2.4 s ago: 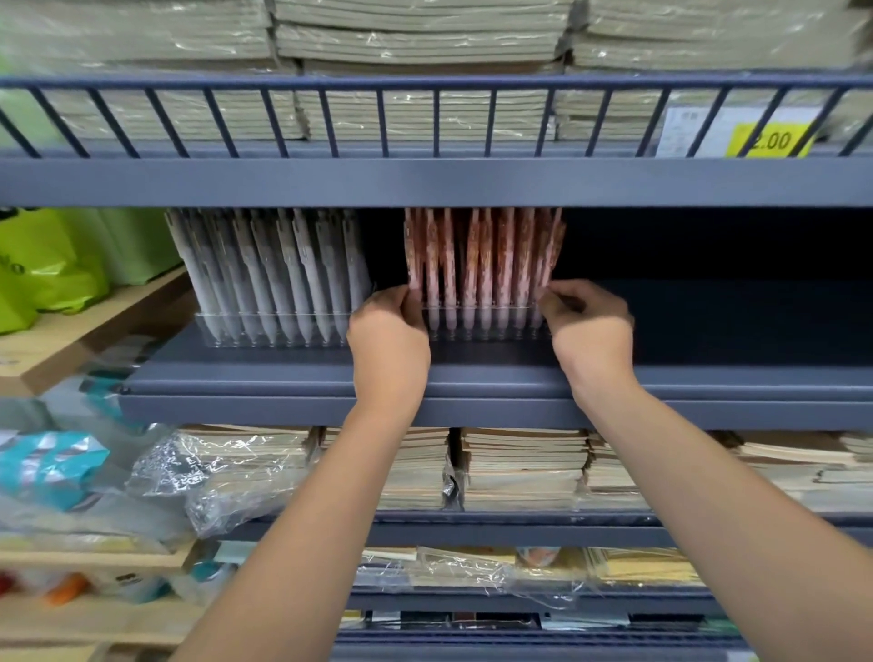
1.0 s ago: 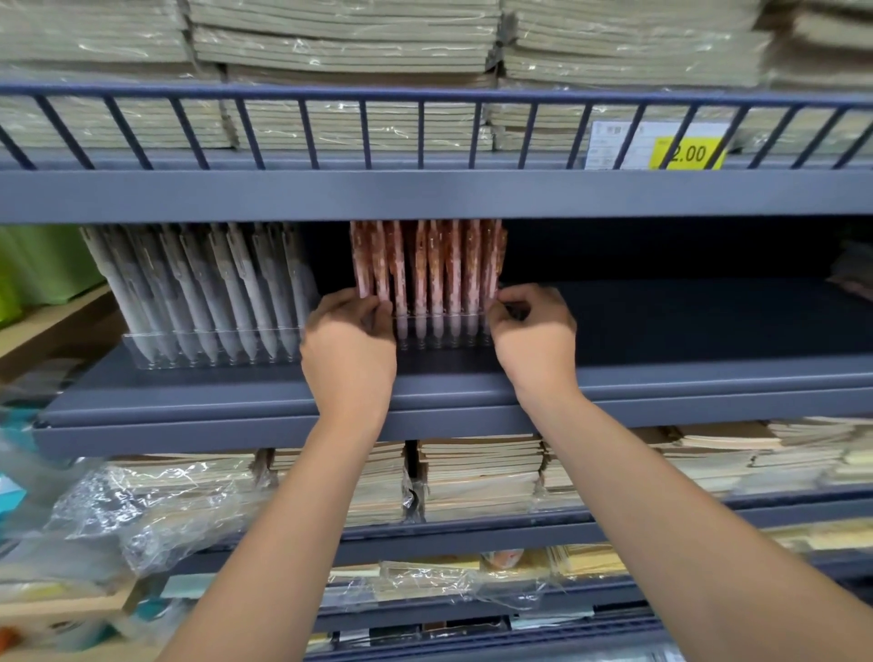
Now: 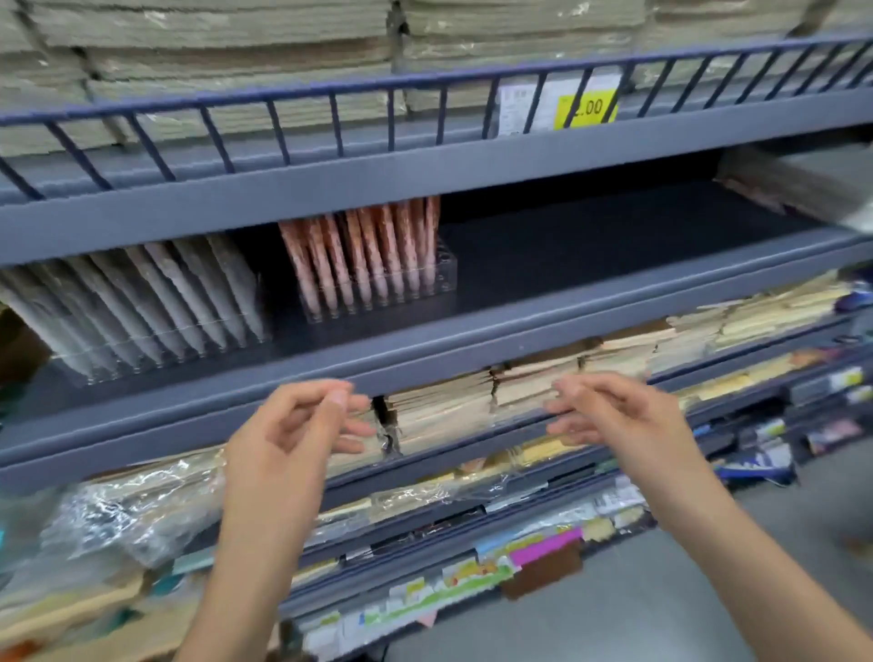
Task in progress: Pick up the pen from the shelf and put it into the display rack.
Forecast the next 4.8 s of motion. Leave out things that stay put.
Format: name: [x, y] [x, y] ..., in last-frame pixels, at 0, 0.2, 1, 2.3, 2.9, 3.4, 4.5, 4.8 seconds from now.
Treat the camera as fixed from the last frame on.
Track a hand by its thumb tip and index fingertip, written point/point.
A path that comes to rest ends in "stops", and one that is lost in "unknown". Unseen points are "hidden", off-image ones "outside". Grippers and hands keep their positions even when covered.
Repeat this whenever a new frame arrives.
pink pen: hidden hidden outside hidden [789, 228] [784, 217] [828, 208] [855, 216]
bunch of pink pens: hidden hidden [864, 179] [747, 193] [770, 212] [749, 220] [718, 222] [754, 187]
left hand: [336, 393]/[354, 391] [436, 547]/[443, 556] [747, 265]/[710, 257] [707, 251]/[669, 239] [753, 188]/[703, 208] [728, 203]/[703, 213] [717, 200]/[684, 194] [723, 198]/[703, 190]
right hand: [566, 387]/[555, 390] [648, 543]/[639, 542] outside [719, 198]/[732, 208] [793, 207]/[800, 210] [806, 221]/[798, 228] [846, 223]/[847, 244] [866, 244]/[847, 239]

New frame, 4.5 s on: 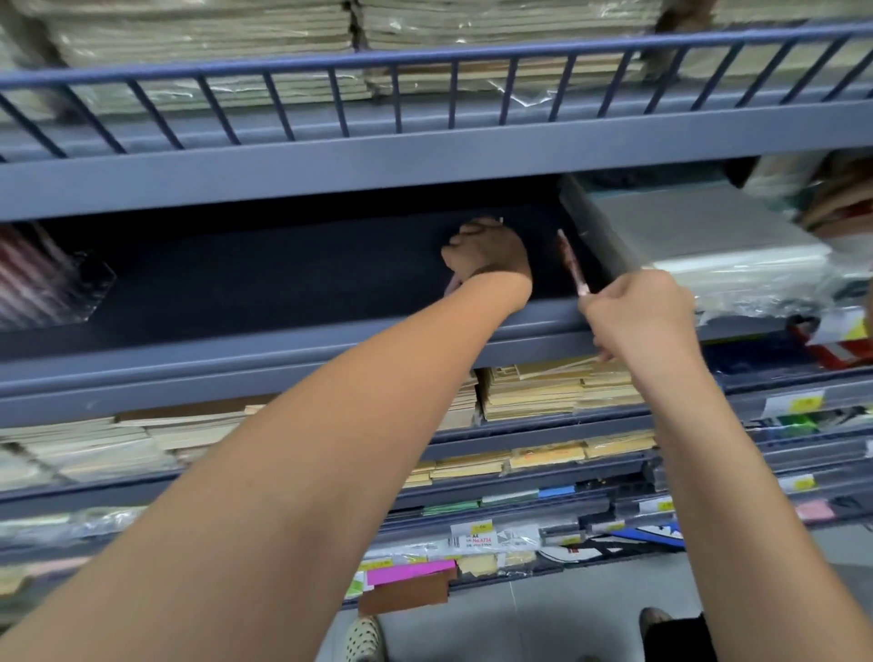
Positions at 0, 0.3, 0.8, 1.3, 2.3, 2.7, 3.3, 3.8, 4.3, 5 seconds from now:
pink pen: [574, 269] [574, 288] [315, 302] [94, 255] [113, 242] hidden hidden hidden hidden hidden
bunch of pink pens: [467, 266] [485, 230] [124, 335] outside outside outside outside outside outside outside
pink pen: hidden hidden hidden hidden hidden hidden outside [64, 236] [65, 251] hidden
left hand: [488, 236]/[465, 223] [478, 237]/[463, 223] [175, 312]/[192, 305] outside outside outside outside outside outside outside
right hand: [591, 292]/[589, 319] [576, 328]/[565, 316] [308, 345]/[304, 341] [79, 286]/[62, 283] [79, 243]/[111, 222] [33, 253]/[53, 265] outside [80, 227]/[72, 222] [42, 236]/[68, 205] outside

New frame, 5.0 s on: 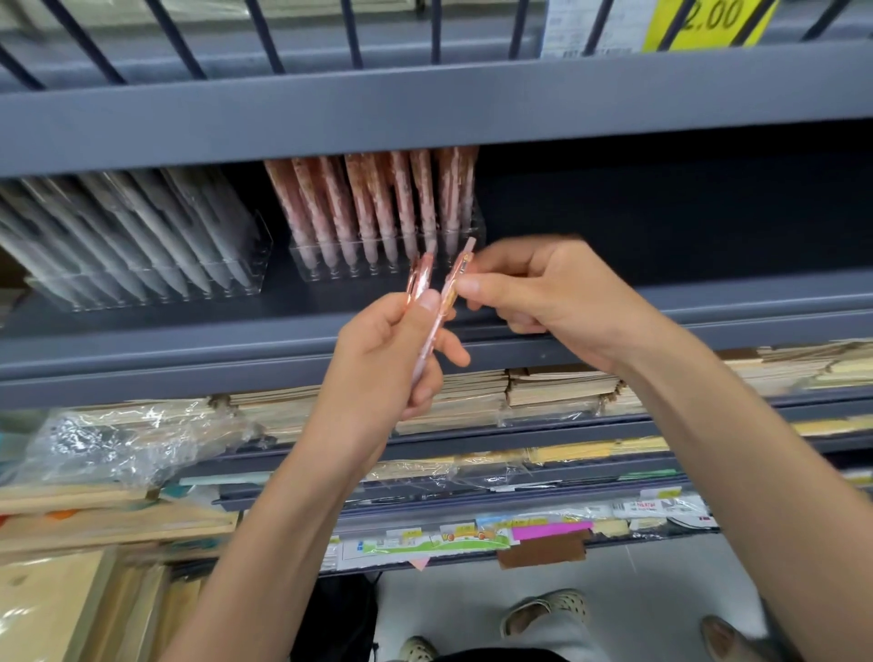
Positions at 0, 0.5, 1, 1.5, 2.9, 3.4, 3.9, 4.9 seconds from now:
clear display rack of pink pens: [379, 218] [379, 218] [379, 218] [379, 218] [390, 216] [395, 214] [396, 205] [390, 190]
bunch of pink pens: [415, 293] [395, 324] [396, 319] [393, 298] hidden [473, 200] hidden hidden
pink pen: [443, 308] [518, 176] [468, 192] hidden hidden hidden hidden hidden
left hand: [427, 294]/[448, 317] [385, 296]/[430, 320] [398, 317]/[399, 319] [382, 327]/[390, 301] [316, 235]/[304, 211] [308, 235]/[289, 224] [294, 233]/[292, 225] [328, 233]/[329, 230]
right hand: [462, 280]/[455, 286] [576, 151]/[569, 147] [465, 144]/[474, 163] [498, 147]/[496, 162] unknown

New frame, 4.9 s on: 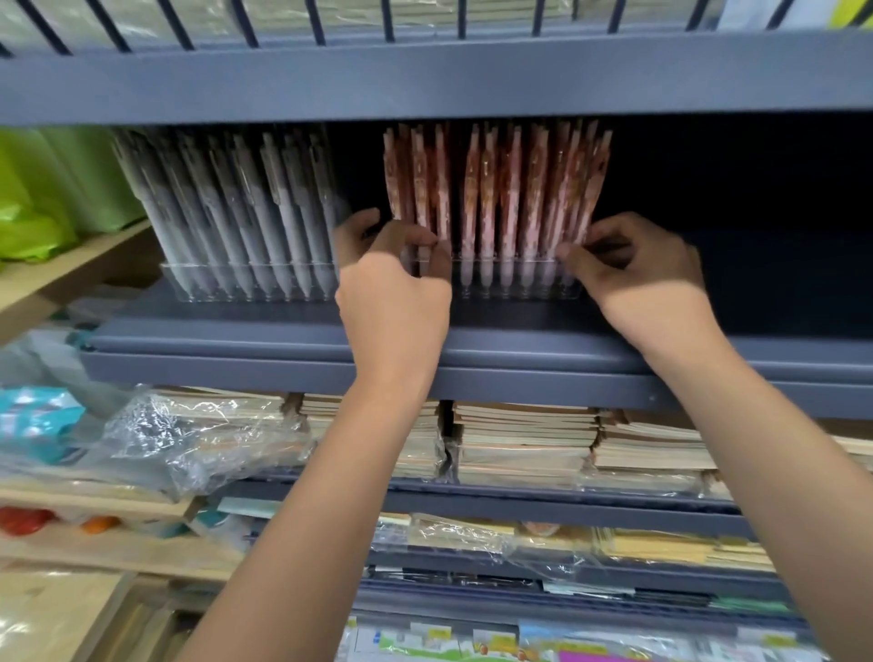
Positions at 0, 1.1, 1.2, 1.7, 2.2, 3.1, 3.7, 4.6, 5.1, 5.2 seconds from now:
left hand: [433, 246]/[434, 245] [442, 237]/[432, 243] [443, 239]/[434, 241] [438, 243]/[432, 240] [481, 244]/[480, 244] [518, 233]/[507, 240] [518, 232]/[517, 246] [533, 226]/[533, 238] stops

